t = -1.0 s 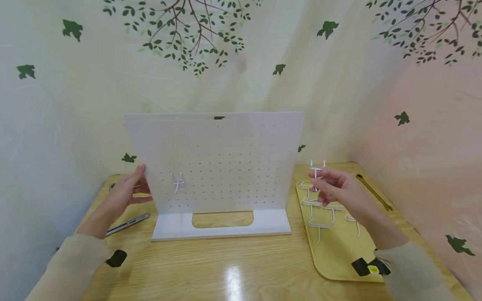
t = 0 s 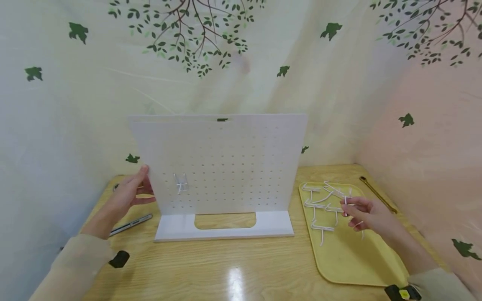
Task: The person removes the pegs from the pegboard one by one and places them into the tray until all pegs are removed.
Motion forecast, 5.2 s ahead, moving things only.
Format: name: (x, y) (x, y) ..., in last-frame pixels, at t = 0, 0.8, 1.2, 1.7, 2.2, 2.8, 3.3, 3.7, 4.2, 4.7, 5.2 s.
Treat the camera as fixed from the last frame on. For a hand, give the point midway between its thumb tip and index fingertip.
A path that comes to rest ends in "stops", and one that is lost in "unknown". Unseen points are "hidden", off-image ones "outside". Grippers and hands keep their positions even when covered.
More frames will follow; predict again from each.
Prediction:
white pegboard hook: (346, 199) (351, 226) (349, 235) stops
right hand: (342, 205) (349, 234) (349, 245) (349, 246) (349, 245) (317, 225) (272, 210) (230, 203) (196, 192) (177, 189) (176, 191)

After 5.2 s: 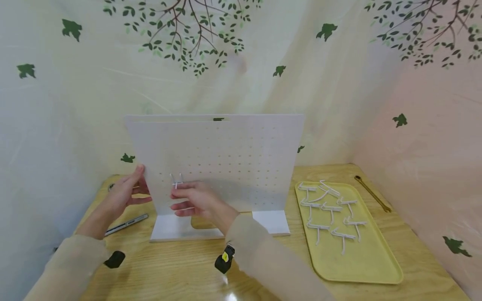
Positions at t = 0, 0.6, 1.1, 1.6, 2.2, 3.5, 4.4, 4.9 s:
white pegboard hook: (177, 184) (176, 184) (176, 183) (175, 184) (191, 169) (272, 168) (341, 204) (349, 232)
right hand: (172, 191) (172, 190) (172, 190) (171, 191) (189, 182) (268, 180) (341, 213) (352, 243)

